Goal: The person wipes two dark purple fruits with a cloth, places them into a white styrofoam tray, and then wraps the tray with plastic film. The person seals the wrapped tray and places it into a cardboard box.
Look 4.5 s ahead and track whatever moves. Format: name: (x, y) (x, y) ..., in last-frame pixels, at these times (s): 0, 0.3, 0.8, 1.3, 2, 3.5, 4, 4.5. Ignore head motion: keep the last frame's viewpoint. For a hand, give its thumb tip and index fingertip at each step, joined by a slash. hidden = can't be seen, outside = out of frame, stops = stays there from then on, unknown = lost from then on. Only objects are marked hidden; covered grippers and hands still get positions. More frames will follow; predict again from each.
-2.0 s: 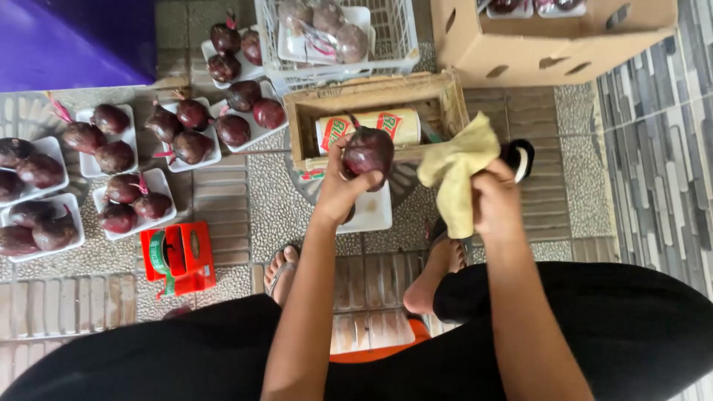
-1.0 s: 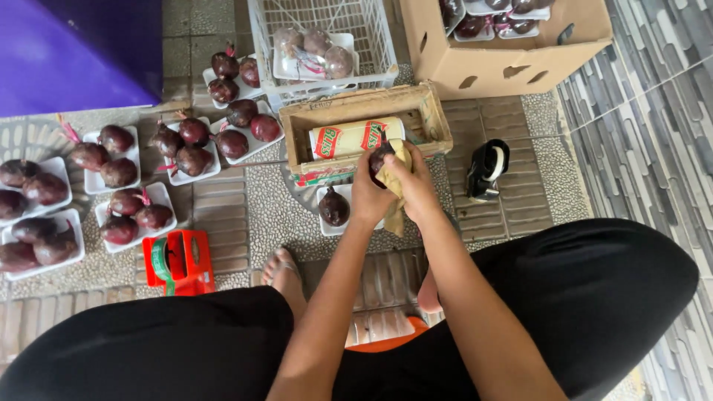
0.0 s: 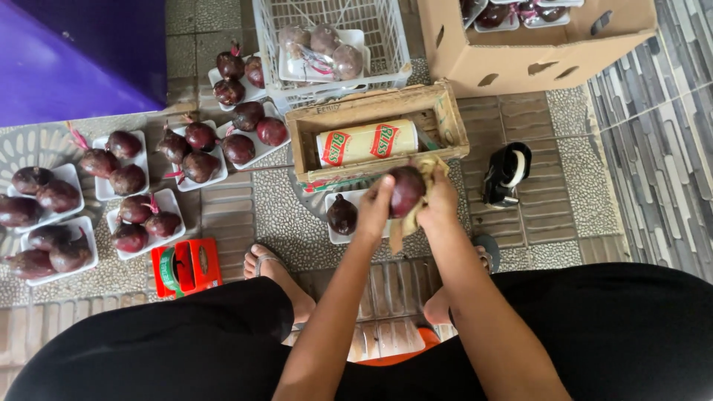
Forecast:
dark purple beet: (404, 189) (389, 188) (379, 181) (386, 185) (403, 188) (282, 235) stops
dark purple beet: (342, 216) (342, 216) (342, 216) (342, 216) (342, 216) (341, 211) (359, 199) (380, 184)
yellow cloth: (421, 192) (419, 171) (415, 175) (406, 180) (417, 196) (407, 198) (370, 193) (402, 198)
left hand: (392, 176)/(390, 179) (393, 168)/(382, 169) (394, 171)/(383, 178) (408, 188)/(383, 176) (399, 178)/(384, 179) (364, 220)/(329, 204) (381, 204)/(363, 178) (405, 201)/(375, 169)
right hand: (439, 165)/(428, 164) (410, 163)/(412, 157) (403, 164)/(412, 158) (402, 174)/(397, 173) (443, 168)/(419, 161) (427, 162)/(417, 164) (358, 197)/(385, 167) (412, 167)/(405, 171)

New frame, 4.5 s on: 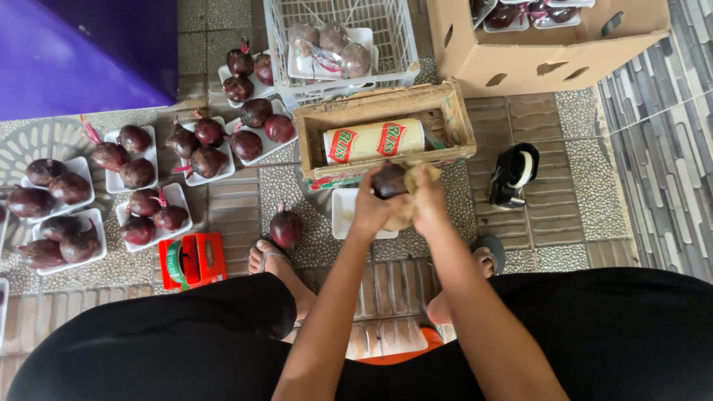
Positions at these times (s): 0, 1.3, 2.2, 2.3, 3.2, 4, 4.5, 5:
dark purple beet: (389, 180) (393, 173) (365, 161) (378, 166) (391, 162) (395, 172) (406, 169) (320, 221)
yellow cloth: (410, 195) (419, 170) (391, 163) (405, 162) (396, 191) (428, 168) (400, 209) (382, 208)
left hand: (413, 197)/(383, 165) (412, 200)/(388, 156) (365, 163)/(361, 156) (386, 170)/(372, 156) (383, 169)/(365, 151) (409, 198)/(386, 150) (420, 190)/(395, 141) (343, 214)/(313, 210)
right hand: (421, 163)/(413, 168) (416, 151)/(416, 153) (376, 158)/(381, 152) (391, 147)/(390, 148) (409, 149)/(403, 151) (421, 150)/(421, 145) (415, 148)/(397, 151) (398, 162)/(384, 171)

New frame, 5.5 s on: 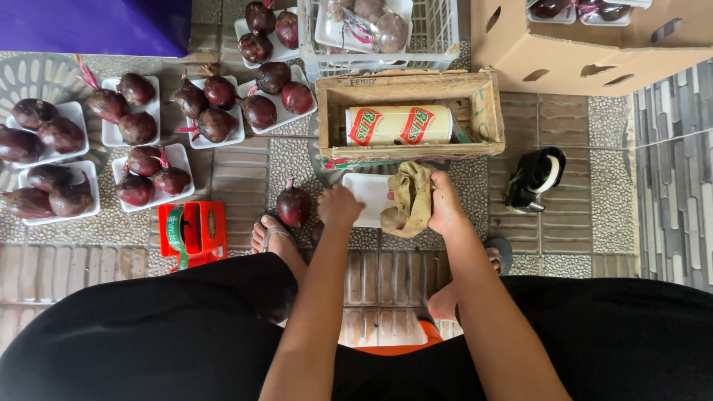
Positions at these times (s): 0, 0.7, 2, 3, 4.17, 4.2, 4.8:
yellow cloth: (408, 199) (427, 192) (481, 157) (455, 203) (433, 202) (427, 210) (459, 189)
white styrofoam tray: (371, 199) (405, 191) (430, 184) (430, 158) (430, 149) (427, 150) (414, 138)
left hand: (366, 206)/(339, 192) (408, 181)/(403, 170) (410, 155)/(418, 147) (390, 135)/(395, 126) (404, 150)/(407, 136) (399, 150)/(402, 136) (376, 143)/(380, 130)
right hand: (424, 166)/(416, 172) (435, 181)/(438, 171) (455, 156)/(471, 153) (399, 203)/(398, 186) (429, 176)/(433, 171) (426, 178)/(430, 175) (443, 166)/(444, 156)

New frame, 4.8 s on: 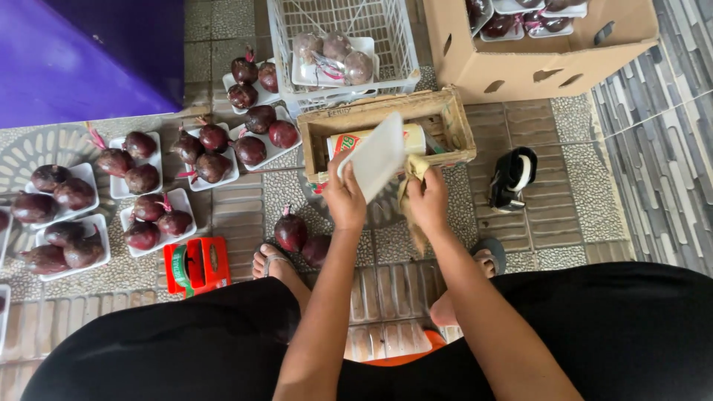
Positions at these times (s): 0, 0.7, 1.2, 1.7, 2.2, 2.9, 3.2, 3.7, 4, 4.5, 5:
dark purple beet: (290, 233) (290, 233) (290, 233) (290, 233) (290, 233) (290, 233) (294, 222) (345, 213) (375, 214) (371, 222) (360, 217)
dark purple beet: (316, 251) (316, 251) (316, 251) (316, 251) (321, 246) (402, 214) (402, 217) (403, 217) (403, 217) (401, 220) (390, 217)
yellow cloth: (413, 195) (381, 225) (440, 210) (442, 207) (446, 187) stops
white styrofoam tray: (375, 157) (363, 150) (378, 204) (382, 218) (382, 217) (382, 217) (382, 217) (382, 217) (382, 217) (382, 217) (372, 212)
left hand: (347, 167)/(349, 155) (330, 159)/(335, 147) (357, 196)/(344, 181) (366, 204)/(348, 193) (338, 257)/(327, 238) (417, 220)/(383, 191) (319, 224)/(270, 208) (361, 225)/(329, 206) (390, 224)/(361, 209) (383, 227)/(354, 212) (371, 220)/(346, 206)
right hand: (415, 180)/(415, 171) (384, 200)/(379, 198) (442, 196)/(445, 193) (452, 195)/(470, 187) (461, 181)/(471, 179) (430, 199)/(425, 198) (417, 216)/(427, 199) (415, 213)/(424, 203) (414, 210)/(417, 205) (404, 201)/(411, 205) (395, 196)/(403, 201)

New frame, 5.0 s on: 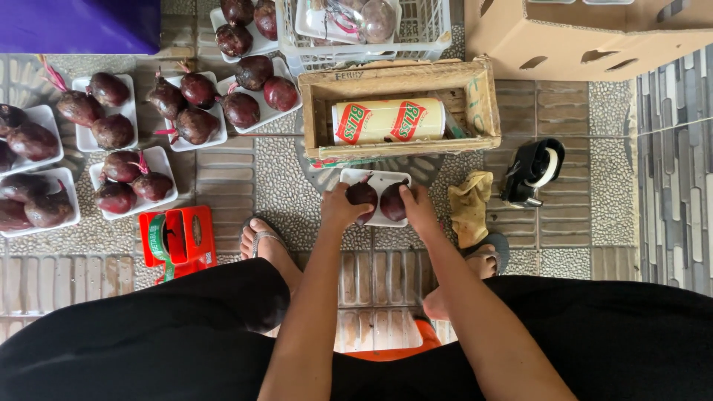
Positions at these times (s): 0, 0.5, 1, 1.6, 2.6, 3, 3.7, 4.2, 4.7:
wooden crate: (399, 109) (395, 107) (391, 123) stops
roll of plastic film: (388, 121) (384, 120) (381, 134) (385, 136) (385, 136) (385, 136) (385, 136) (382, 129) (384, 128)
left hand: (373, 205)/(346, 185) (320, 144)/(320, 150) (317, 151)/(298, 156) (382, 211)/(347, 197) (367, 220)/(380, 194) (377, 224)/(363, 189) (383, 212)/(352, 183) (338, 140)/(329, 121) (382, 136)/(383, 126)
right hand: (402, 182)/(409, 185) (462, 129)/(501, 134) (458, 154)/(493, 158) (390, 201)/(418, 182) (401, 211)/(410, 179) (391, 208)/(406, 187) (406, 190)/(419, 196) (428, 130)/(438, 124) (432, 112)/(438, 113)

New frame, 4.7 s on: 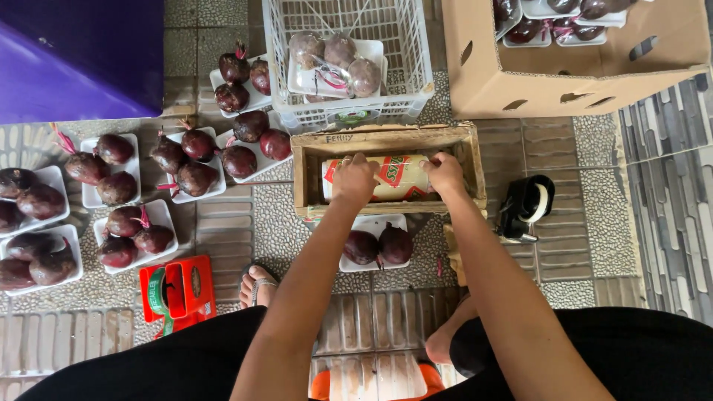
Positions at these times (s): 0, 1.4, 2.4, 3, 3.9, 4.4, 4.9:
dark purple beet: (394, 245) (394, 245) (394, 245) (394, 245) (394, 245) (399, 237) (411, 241)
white styrofoam tray: (373, 243) (373, 243) (373, 243) (373, 243) (375, 245) (379, 250) (391, 257)
roll of plastic film: (377, 177) (375, 184) (382, 190) (370, 196) stops
left hand: (375, 185)/(376, 175) (406, 172)/(406, 172) (346, 169)/(342, 171) (404, 167)/(408, 167) stops
right hand: (422, 162)/(429, 162) (419, 180)/(411, 156) (430, 159)/(425, 155) (403, 163)/(401, 156) (385, 263)/(381, 265) (393, 258)/(390, 261) (411, 264)/(410, 259)

